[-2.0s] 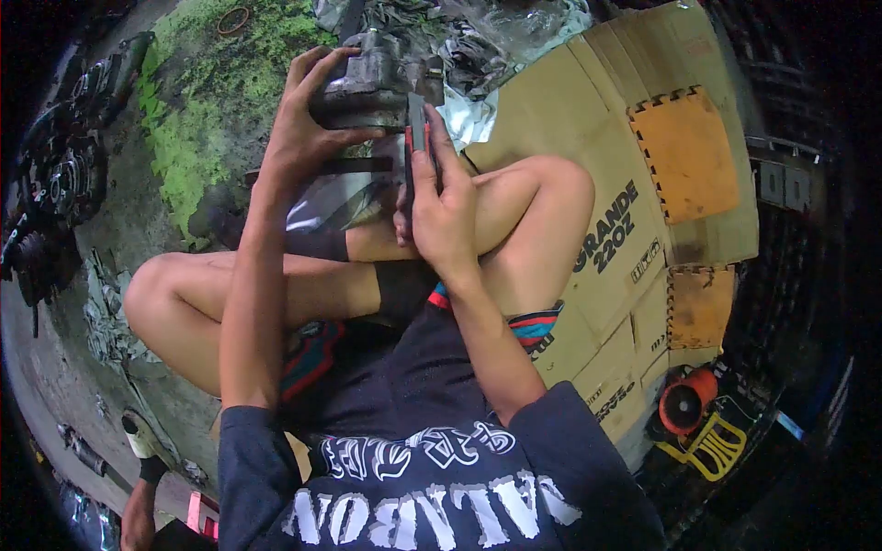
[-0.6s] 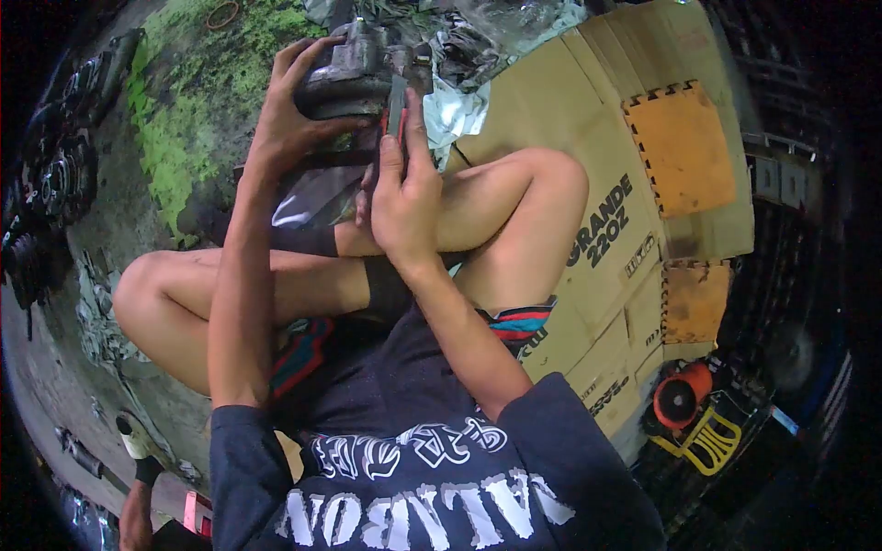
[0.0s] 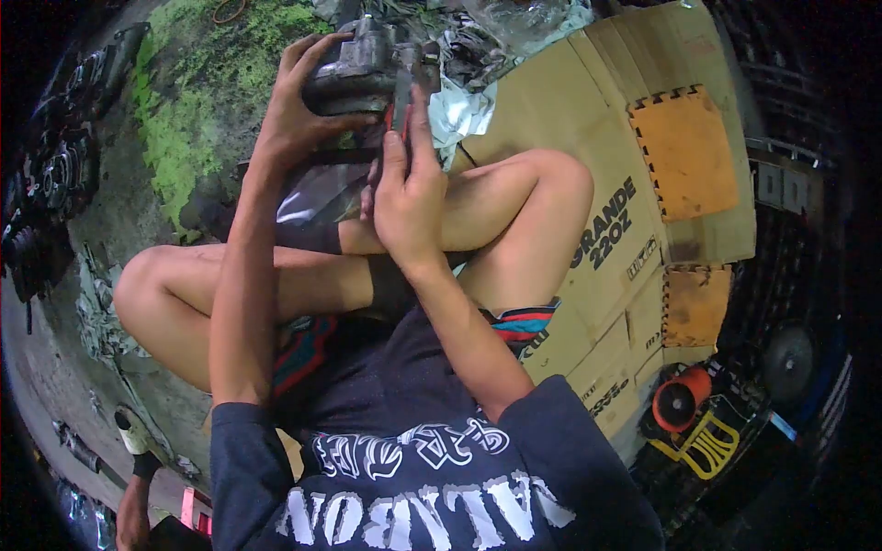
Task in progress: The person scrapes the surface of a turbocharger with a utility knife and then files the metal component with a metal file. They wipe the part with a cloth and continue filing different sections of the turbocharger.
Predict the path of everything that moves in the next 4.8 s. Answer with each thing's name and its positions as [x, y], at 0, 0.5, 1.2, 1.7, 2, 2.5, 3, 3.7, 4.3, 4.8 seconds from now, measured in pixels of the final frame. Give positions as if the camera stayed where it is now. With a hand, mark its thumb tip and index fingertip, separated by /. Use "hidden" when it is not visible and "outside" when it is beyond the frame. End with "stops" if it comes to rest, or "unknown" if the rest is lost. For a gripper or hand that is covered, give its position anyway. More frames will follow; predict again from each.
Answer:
metal turbocharger: [364, 73] [362, 74] [360, 73] [360, 76] [365, 86] [370, 97] [371, 99] [365, 87] [364, 84] [360, 82]
red and black utility knife: [397, 129] [398, 124] [390, 124] [407, 123] [421, 147] [419, 160] [384, 169] [387, 148] [387, 138] [387, 138]
left hand: [364, 116]/[345, 34] [365, 117]/[345, 34] [368, 120]/[345, 35] [369, 123]/[345, 36] [367, 136]/[351, 51] [371, 148]/[355, 60] [368, 148]/[355, 65] [364, 137]/[348, 53] stops
right hand: [391, 135]/[415, 91] [387, 134]/[411, 88] [388, 131]/[408, 85] [409, 123]/[419, 81] [426, 128]/[420, 93] [420, 152]/[422, 113] [391, 157]/[408, 115] [382, 158]/[407, 107] [383, 151]/[400, 98] [382, 151]/[395, 96]

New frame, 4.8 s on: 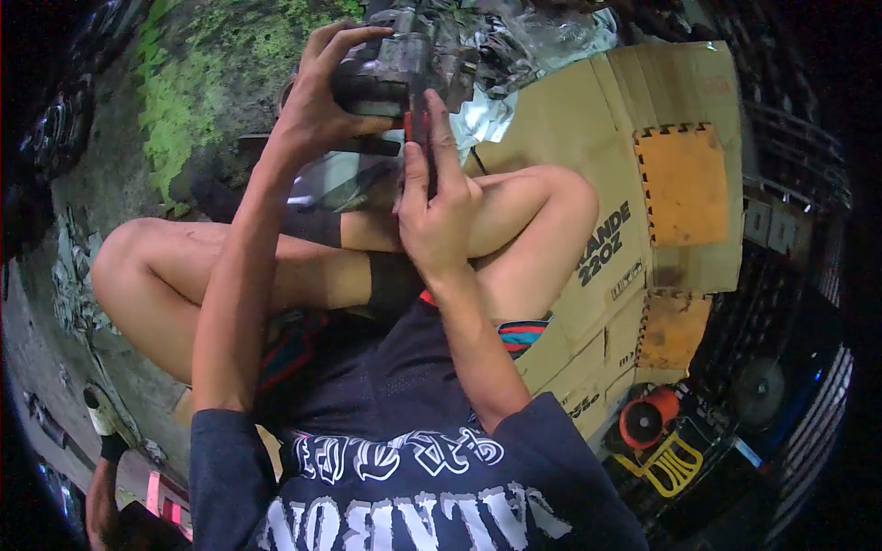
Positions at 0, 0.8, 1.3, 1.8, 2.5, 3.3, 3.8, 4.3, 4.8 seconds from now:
red and black utility knife: [418, 134] [457, 72] [463, 67] [465, 73] [480, 57] [465, 71] [469, 74] [470, 61] [445, 73]
left hand: [386, 122]/[387, 32] [393, 126]/[390, 32] [395, 124]/[392, 32] [386, 118]/[387, 29] [391, 121]/[368, 24] [390, 120]/[367, 25] [393, 121]/[366, 22] [393, 125]/[367, 22] [396, 131]/[371, 29]
right hand: [409, 147]/[434, 91] [473, 72]/[418, 52] [481, 69]/[427, 51] [480, 75]/[424, 58] [491, 76]/[451, 28] [475, 82]/[415, 43] [484, 83]/[424, 55] [498, 71]/[436, 42] [473, 81]/[408, 58]

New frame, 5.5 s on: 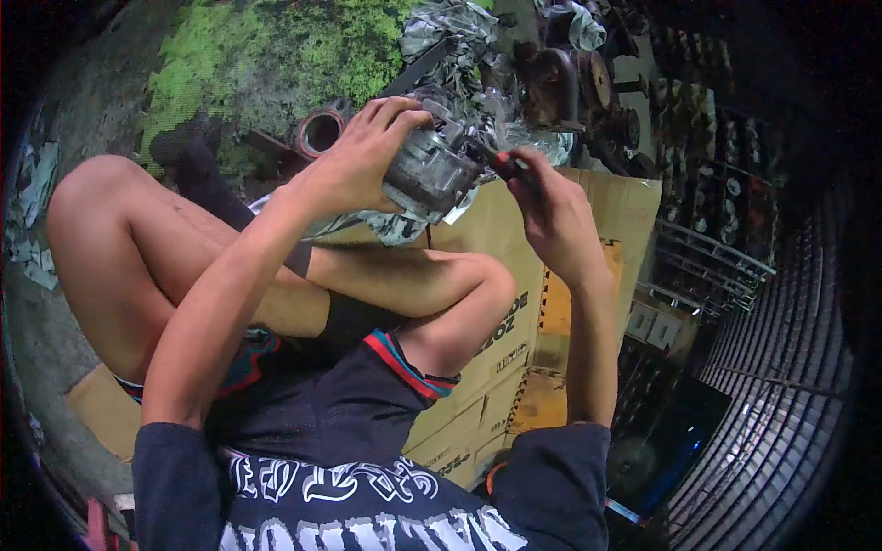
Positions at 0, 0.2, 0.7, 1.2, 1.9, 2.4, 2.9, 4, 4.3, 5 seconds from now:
metal turbocharger: [427, 163] [424, 167] [419, 175] [418, 177] [415, 179] [416, 181] [415, 177] stops
red and black utility knife: [509, 169] [501, 198] [489, 220] [488, 196] [475, 200] [479, 201] [487, 200] [484, 189] [474, 186] [487, 162]
left hand: [395, 202]/[430, 117] [392, 205]/[431, 125] [388, 210]/[428, 130] [384, 210]/[427, 134] [381, 215]/[426, 139] [379, 215]/[426, 143] [379, 214]/[424, 137] [383, 212]/[426, 134] [384, 208]/[426, 134] [391, 209]/[423, 129]
right hand: [521, 182]/[511, 138] [507, 217]/[492, 167] [500, 234]/[480, 194] [521, 216]/[486, 179] [487, 223]/[461, 179] [502, 219]/[466, 183] [487, 221]/[460, 177] [487, 224]/[471, 171] [498, 218]/[455, 173] [528, 179]/[485, 148]

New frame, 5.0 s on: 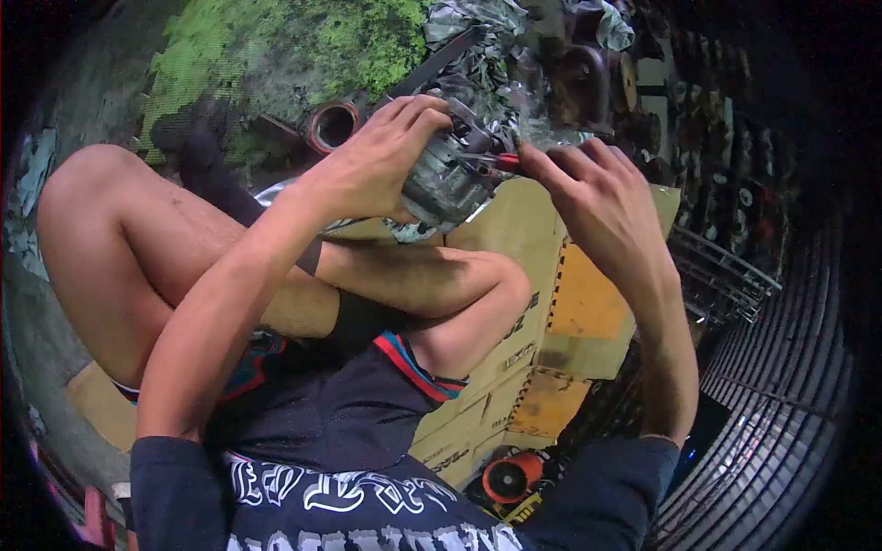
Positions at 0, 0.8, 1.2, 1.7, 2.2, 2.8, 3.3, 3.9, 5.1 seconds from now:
red and black utility knife: [520, 164] [486, 132] [498, 130] [511, 144] [506, 144] [515, 113] [542, 110] [503, 232] [466, 195]
left hand: [409, 206]/[451, 123] [413, 199]/[450, 118] [417, 195]/[449, 118] [416, 192]/[453, 113] [422, 195]/[463, 109] [415, 195]/[452, 115] [414, 201]/[452, 112] [401, 218]/[431, 127] [445, 171]/[404, 78]
right hand: [561, 186]/[518, 149] [532, 112]/[482, 119] [518, 135]/[518, 131] [542, 165]/[495, 137] [546, 160]/[496, 132] [558, 104]/[504, 100] [565, 136]/[518, 90] [494, 230]/[488, 225] [466, 198]/[458, 189]

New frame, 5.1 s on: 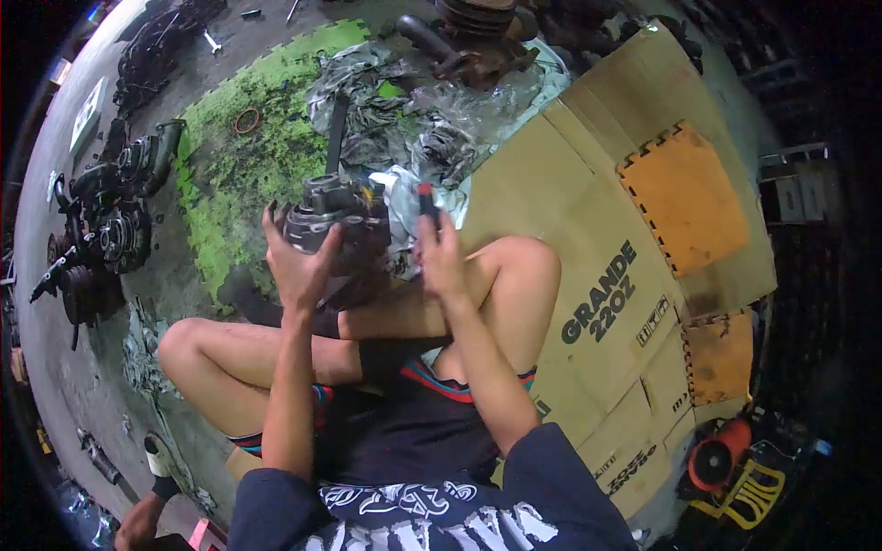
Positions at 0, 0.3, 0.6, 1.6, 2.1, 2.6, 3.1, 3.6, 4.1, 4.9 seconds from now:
metal turbocharger: [339, 229] [331, 220] [330, 213] [331, 210] [331, 209] [314, 201] [322, 198] [313, 203] [325, 197] [321, 202]
red and black utility knife: [427, 212] [526, 172] [512, 182] stops
pale blue cloth rag: [408, 207] [408, 207] [408, 211] [357, 201] [337, 208] [264, 200] [331, 227] [240, 215] [311, 215] [245, 255]
left hand: [338, 227]/[272, 201] [318, 197]/[263, 189] [311, 196]/[273, 189] [324, 161]/[312, 160] [303, 165]/[310, 156] [287, 176]/[305, 158] [290, 192]/[303, 170] [288, 187]/[300, 166] [294, 193]/[301, 168] [291, 196]/[301, 172]
right hand: [416, 218]/[419, 213] [514, 175]/[532, 170] [403, 229]/[405, 195] [375, 199]/[377, 158] [371, 204]/[360, 165] [346, 207]/[323, 155] [412, 219]/[393, 191] [342, 206]/[313, 174] [391, 201]/[394, 164] [366, 255]/[348, 232]

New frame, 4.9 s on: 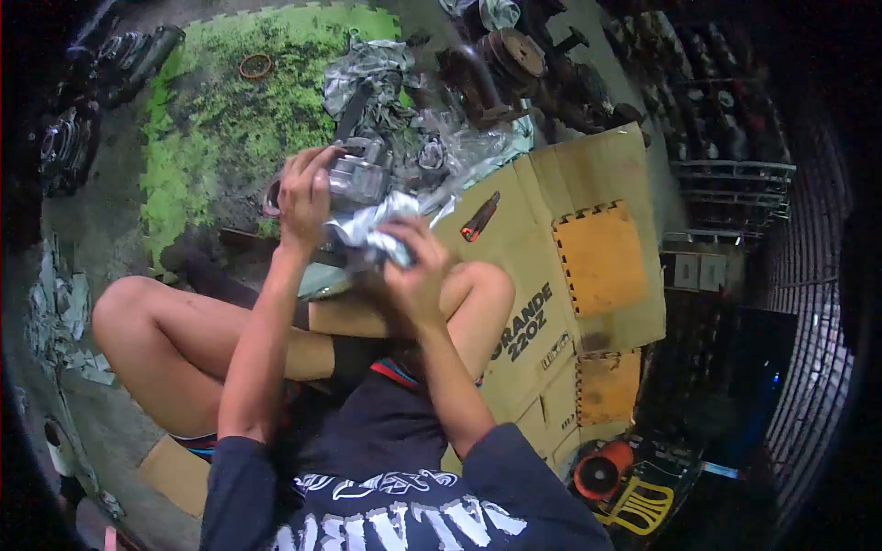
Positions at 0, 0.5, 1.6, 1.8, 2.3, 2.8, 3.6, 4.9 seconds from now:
pale blue cloth rag: [378, 229] [391, 276] [384, 259] stops
long flat metal file: hidden hidden [314, 259] [350, 286] [379, 184] [381, 153] [373, 156] [378, 162]
right hand: [386, 253]/[381, 227] [397, 257]/[408, 250] [338, 281]/[338, 263] [404, 334]/[396, 291] [401, 250]/[399, 202] [388, 218]/[392, 166] [387, 217]/[381, 167] [391, 217]/[393, 170]

